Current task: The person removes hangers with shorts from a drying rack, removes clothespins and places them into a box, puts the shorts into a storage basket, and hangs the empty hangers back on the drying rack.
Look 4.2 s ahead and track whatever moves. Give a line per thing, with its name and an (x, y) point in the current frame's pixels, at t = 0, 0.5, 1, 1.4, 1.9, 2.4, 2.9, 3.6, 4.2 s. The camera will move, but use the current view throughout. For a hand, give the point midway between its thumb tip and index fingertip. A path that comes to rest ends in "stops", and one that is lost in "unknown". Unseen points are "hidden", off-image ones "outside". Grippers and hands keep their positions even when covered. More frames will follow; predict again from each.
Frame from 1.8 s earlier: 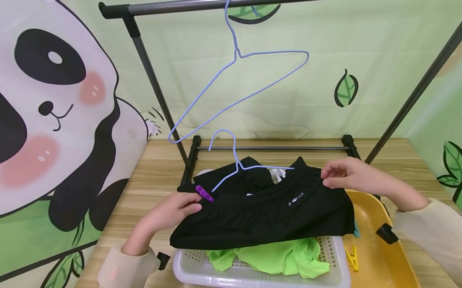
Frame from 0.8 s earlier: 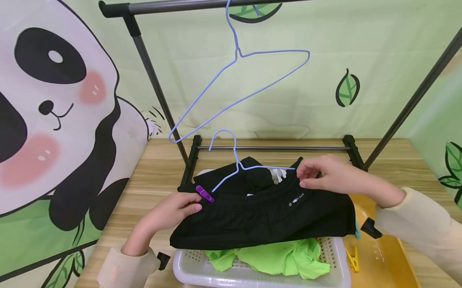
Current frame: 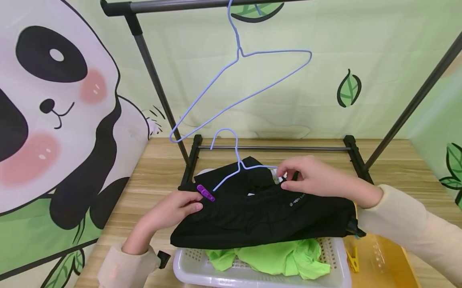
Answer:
purple clothespin: (206, 193) (206, 193) (206, 193) (206, 193) (206, 193) (206, 193) (210, 193) (215, 193) (218, 194)
blue wire hanger: (242, 170) (243, 170) (245, 169) (242, 166) (243, 165) (244, 165) (247, 166) (251, 167) (254, 167)
left hand: (202, 203) (203, 202) (204, 201) (204, 202) (205, 202) (205, 203) (206, 203) (208, 203) (211, 203)
right hand: (273, 179) (261, 180) (250, 182) (241, 181) (230, 180) (218, 184) (209, 185) (209, 190) (212, 188)

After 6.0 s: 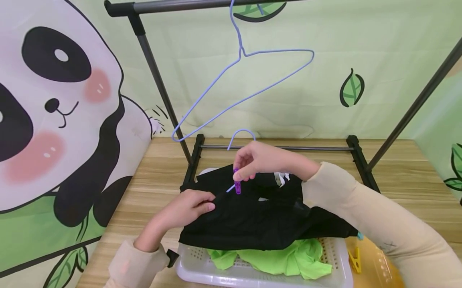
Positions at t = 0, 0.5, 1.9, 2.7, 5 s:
purple clothespin: (238, 183) (261, 182) (321, 194) (347, 209) (373, 256)
right hand: (233, 174) (255, 174) (307, 180) (330, 196) (349, 237)

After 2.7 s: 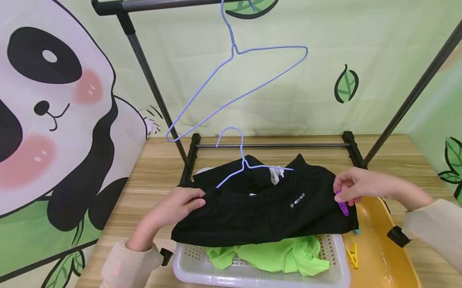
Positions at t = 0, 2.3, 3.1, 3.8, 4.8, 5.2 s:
purple clothespin: (343, 206) (369, 252) (371, 259) (372, 260) (370, 257) (370, 257)
right hand: (326, 193) (345, 233) (347, 239) (346, 240) (351, 225) (346, 210)

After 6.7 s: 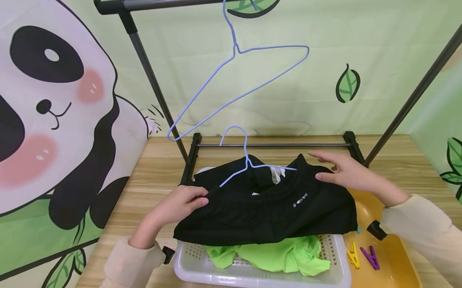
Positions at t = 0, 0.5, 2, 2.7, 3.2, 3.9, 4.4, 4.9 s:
blue wire hanger: (250, 169) (252, 169) (253, 164) (251, 165) (251, 167) (252, 174) (242, 171) (235, 167)
left hand: (208, 197) (209, 196) (218, 182) (227, 173) (231, 174) (231, 178) (224, 175) (217, 175)
right hand: (302, 162) (294, 165) (294, 165) (296, 166) (297, 166) (314, 180) (328, 172) (335, 168)

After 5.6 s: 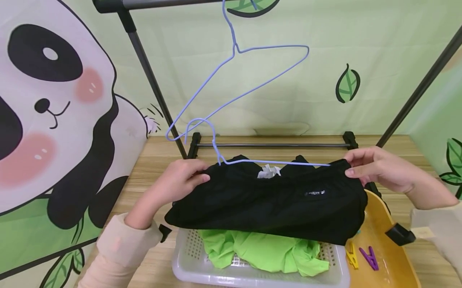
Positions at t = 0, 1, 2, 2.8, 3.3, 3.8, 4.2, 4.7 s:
black shorts: (269, 201) (261, 206) (261, 210) (261, 210) (261, 206) stops
blue wire hanger: (225, 166) (220, 163) (228, 169) (228, 169) (228, 165) (230, 162) (232, 161) (246, 155)
right hand: (334, 169) (313, 189) (319, 157) (307, 173) (307, 163) (311, 156) (315, 151) (331, 143)

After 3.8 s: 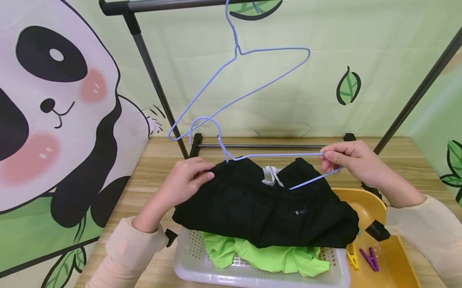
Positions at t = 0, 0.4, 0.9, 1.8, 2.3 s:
blue wire hanger: (232, 162) (235, 161) (249, 156) (274, 149) (292, 145)
right hand: (312, 157) (316, 152) (332, 144) (361, 139) (384, 134)

